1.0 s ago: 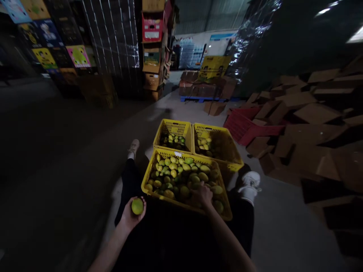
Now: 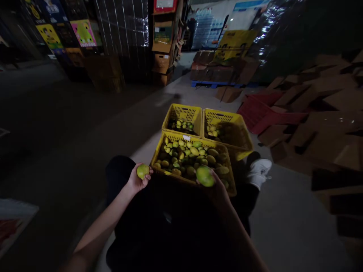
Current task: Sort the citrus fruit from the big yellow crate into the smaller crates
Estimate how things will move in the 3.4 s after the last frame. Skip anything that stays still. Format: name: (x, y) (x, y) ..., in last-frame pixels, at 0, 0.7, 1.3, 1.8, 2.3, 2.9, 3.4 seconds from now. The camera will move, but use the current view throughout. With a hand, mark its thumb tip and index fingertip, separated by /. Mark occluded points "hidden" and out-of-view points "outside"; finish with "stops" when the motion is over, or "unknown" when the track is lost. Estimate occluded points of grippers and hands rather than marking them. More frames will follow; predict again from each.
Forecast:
small yellow-green citrus: (143, 172) (183, 136) (190, 131) (193, 130) (193, 129) (193, 132) (192, 128)
large green citrus: (205, 176) (206, 141) (207, 137) (207, 133) (206, 132) (205, 137) (205, 133)
left hand: (145, 163)/(149, 167) (186, 133)/(187, 134) (195, 136)/(193, 126) (196, 134)/(191, 126) (189, 129)/(189, 127) (189, 126)/(193, 134) (197, 130)/(192, 126)
right hand: (204, 175)/(203, 168) (208, 138)/(201, 139) (201, 139)/(209, 132) (201, 137)/(210, 131) (212, 133)/(209, 130) (212, 128)/(200, 138) (206, 130)/(206, 130)

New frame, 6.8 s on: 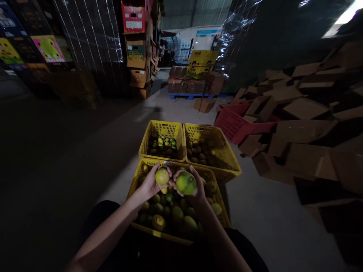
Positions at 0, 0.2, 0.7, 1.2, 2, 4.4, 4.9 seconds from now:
small yellow-green citrus: (162, 177) (158, 167) (161, 166) (168, 165) (164, 169) hidden hidden
large green citrus: (186, 183) (185, 173) (181, 171) (185, 166) (179, 169) (179, 209) (196, 144)
left hand: (163, 161)/(167, 170) (154, 161)/(160, 161) (159, 158)/(167, 168) (171, 174)/(166, 159) (162, 162)/(167, 165) (152, 199)/(151, 194) (155, 198)/(155, 192)
right hand: (189, 169)/(177, 174) (193, 164)/(183, 165) (187, 163)/(175, 169) (178, 175)/(189, 159) (186, 170)/(182, 165) (176, 219)/(175, 200) (206, 157)/(203, 155)

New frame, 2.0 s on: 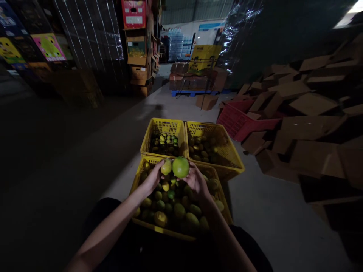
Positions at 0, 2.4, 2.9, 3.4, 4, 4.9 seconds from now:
large green citrus: (181, 167) (182, 206) (198, 142) hidden hidden hidden
left hand: (164, 160)/(169, 162) (154, 196)/(153, 191) (158, 196)/(157, 189) (151, 204)/(149, 199) (159, 197)/(152, 194) (163, 184)/(162, 190)
right hand: (188, 168)/(184, 163) (179, 216)/(177, 198) (209, 154)/(206, 152) (184, 199)/(185, 199) (174, 209)/(174, 203) (178, 178)/(180, 178)

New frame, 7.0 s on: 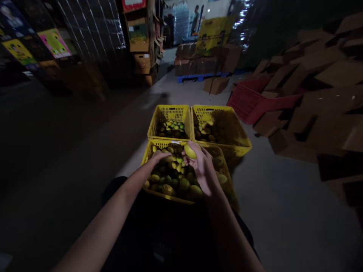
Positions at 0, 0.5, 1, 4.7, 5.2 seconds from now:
small yellow lemon: (191, 151) (189, 137) (188, 141) (177, 129) (177, 132)
large yellow lemon: hidden (169, 135) (168, 137) (178, 141) (175, 143)
right hand: (188, 142)/(187, 147) (190, 128)/(185, 134) (190, 131)/(187, 137) (171, 141)/(178, 126) (166, 149)/(175, 133)

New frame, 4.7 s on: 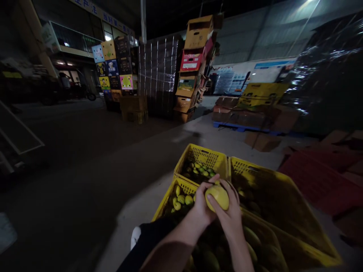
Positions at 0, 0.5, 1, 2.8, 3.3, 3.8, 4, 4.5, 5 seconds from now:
small yellow lemon: (218, 184) (215, 186) (210, 179) (210, 192) (214, 184) (208, 179) (208, 180) (209, 183) (209, 185)
large yellow lemon: (217, 199) (212, 199) (234, 196) (226, 204) (233, 195) (227, 191) (224, 191) (226, 195) (229, 198)
left hand: (212, 185)/(218, 178) (209, 181)/(210, 184) (218, 186)/(208, 173) (207, 181)/(208, 207) (221, 194)/(209, 177) (203, 175)/(201, 177) (204, 175)/(204, 179) (207, 177)/(206, 177) (219, 192)/(209, 178)
right hand: (208, 195)/(218, 180) (200, 202)/(213, 187) (221, 196)/(241, 196) (238, 194)/(222, 202) (226, 198)/(239, 192) (237, 199)/(237, 194) (228, 197)/(231, 194) (226, 196)/(226, 192) (215, 195)/(227, 192)

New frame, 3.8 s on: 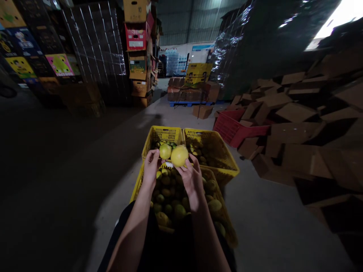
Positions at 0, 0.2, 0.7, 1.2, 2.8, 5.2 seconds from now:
small yellow lemon: (165, 152) (165, 152) (167, 154) (167, 156) (158, 146) hidden
large yellow lemon: (180, 156) (178, 157) (180, 159) (182, 161) (198, 174) hidden
left hand: (160, 150)/(160, 152) (161, 149)/(163, 153) (164, 150)/(164, 151) (174, 158)/(167, 150) (160, 162)/(157, 164) (163, 189)/(159, 183)
right hand: (186, 159)/(187, 155) (181, 160)/(183, 157) (180, 160)/(180, 157) (172, 163)/(181, 156) (202, 162)/(200, 165) (178, 185)/(179, 183)

